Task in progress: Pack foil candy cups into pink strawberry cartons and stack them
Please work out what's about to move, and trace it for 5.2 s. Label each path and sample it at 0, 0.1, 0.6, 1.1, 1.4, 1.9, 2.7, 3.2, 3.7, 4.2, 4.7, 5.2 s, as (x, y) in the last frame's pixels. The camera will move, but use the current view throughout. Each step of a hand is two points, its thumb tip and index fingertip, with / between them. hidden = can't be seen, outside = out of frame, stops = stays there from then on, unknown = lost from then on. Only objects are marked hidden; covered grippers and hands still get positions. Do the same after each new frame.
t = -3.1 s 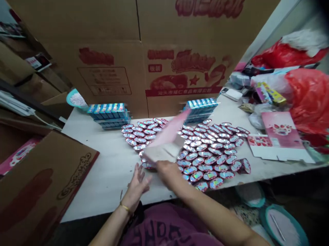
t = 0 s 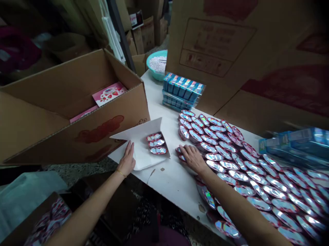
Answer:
pink strawberry carton: (148, 148) (147, 149) (142, 147) (140, 146) (143, 144) (142, 146) (141, 147) (143, 147) (143, 150) (137, 150) (134, 150) (143, 159)
bunch of foil candy cups: (182, 153) (181, 152) (129, 145) (135, 142) (134, 141) (135, 144) (135, 142) (137, 141) (136, 146) stops
foil candy cup: hidden hidden hidden (177, 134) (175, 136) (133, 158) (137, 153) (139, 150) (139, 153) (137, 158) stops
foil candy cup: hidden hidden hidden hidden hidden hidden (176, 142) (149, 164) stops
foil candy cup: hidden hidden hidden hidden hidden hidden hidden (204, 179) (205, 180) (132, 167) (139, 161) (144, 171)
left hand: (134, 158)/(133, 143) (134, 156)/(129, 142) (132, 161)/(129, 149) (139, 153)/(136, 143) (144, 145)/(143, 139) (133, 147)/(136, 143) (139, 155)/(139, 145) (138, 154)/(139, 148) (139, 154)/(141, 148) (124, 161)/(121, 153) (130, 162)/(126, 153) (135, 157)/(137, 150)
right hand: (181, 158)/(179, 146) (181, 158)/(181, 145) (131, 156)/(129, 139) (168, 136)/(170, 131) (181, 138)/(178, 134) (137, 161)/(133, 158) (184, 147)/(180, 139) (174, 167)/(169, 159) (214, 184)/(204, 173) (145, 170)/(138, 159) (148, 162)/(142, 158) (170, 157)/(168, 152)

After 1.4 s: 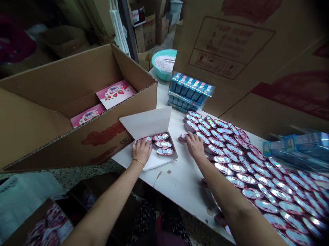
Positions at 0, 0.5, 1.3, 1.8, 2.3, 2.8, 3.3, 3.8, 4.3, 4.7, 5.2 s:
pink strawberry carton: (155, 147) (155, 150) (154, 151) (155, 150) (156, 153) (150, 153) (147, 153) (157, 164) (163, 162) (171, 170) (170, 177)
foil candy cup: (184, 138) (145, 162) (147, 155) (148, 153) (149, 155) (148, 161) (148, 161) (148, 161) (148, 161) hidden hidden
foil candy cup: hidden hidden (192, 145) (169, 170) (169, 170) (169, 170) (169, 170) (169, 170) (169, 170) hidden hidden
foil candy cup: hidden hidden hidden (217, 183) (215, 184) (143, 171) (146, 163) (152, 174) (152, 174) hidden hidden
left hand: (151, 147)/(151, 141) (140, 149)/(143, 145) (147, 158)/(146, 147) (146, 156)/(146, 150) (147, 157)/(148, 150) (132, 163)/(128, 155) (138, 165)/(132, 155) (143, 160)/(144, 152) (146, 152)/(144, 148) (143, 152)/(150, 148) (154, 188)/(156, 158)
right hand: (189, 141)/(186, 136) (147, 164)/(142, 161) (195, 150)/(190, 141) (184, 171)/(179, 163) (224, 188)/(212, 177) (157, 174)/(149, 163) (157, 165)/(151, 161) (179, 160)/(177, 155) (176, 156)/(173, 149) (182, 150)/(173, 147) (171, 184)/(164, 157)

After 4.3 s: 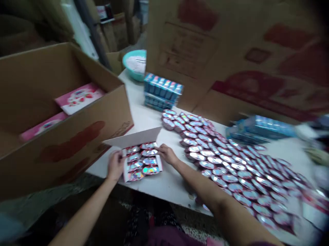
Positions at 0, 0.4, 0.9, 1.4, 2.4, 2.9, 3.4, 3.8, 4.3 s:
pink strawberry carton: (141, 161) (138, 166) (145, 170) (145, 170) (147, 150) (146, 146) (147, 147) (146, 147) (145, 149)
left hand: (126, 156)/(124, 152) (123, 156)/(130, 151) (138, 189)/(137, 159) (139, 189)/(140, 162) (135, 172)/(130, 169) (131, 162)/(128, 162) (134, 170)/(130, 171) (133, 170)/(132, 171) (144, 168)/(141, 149)
right hand: (157, 153)/(153, 148) (162, 146)/(153, 145) (155, 181)/(145, 156) (153, 187)/(144, 163) (167, 161)/(168, 155) (165, 157)/(166, 157) (166, 158)/(166, 160) (168, 158)/(166, 161) (161, 161)/(154, 152)

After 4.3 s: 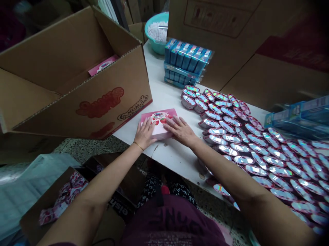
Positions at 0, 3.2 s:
pink strawberry carton: (159, 125) (62, 157)

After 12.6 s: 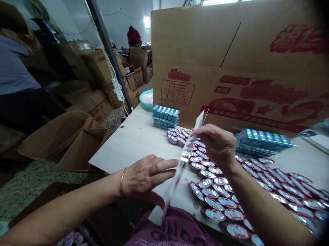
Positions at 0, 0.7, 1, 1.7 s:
flat pink carton blank: (180, 167) (171, 161) (175, 159) (155, 149)
left hand: (167, 197)/(177, 180) (159, 218)/(174, 160) (163, 178)/(165, 167) (140, 160)/(138, 161)
right hand: (197, 134)/(193, 137) (177, 152)/(174, 158) (186, 151)/(181, 157) (191, 162)/(183, 163)

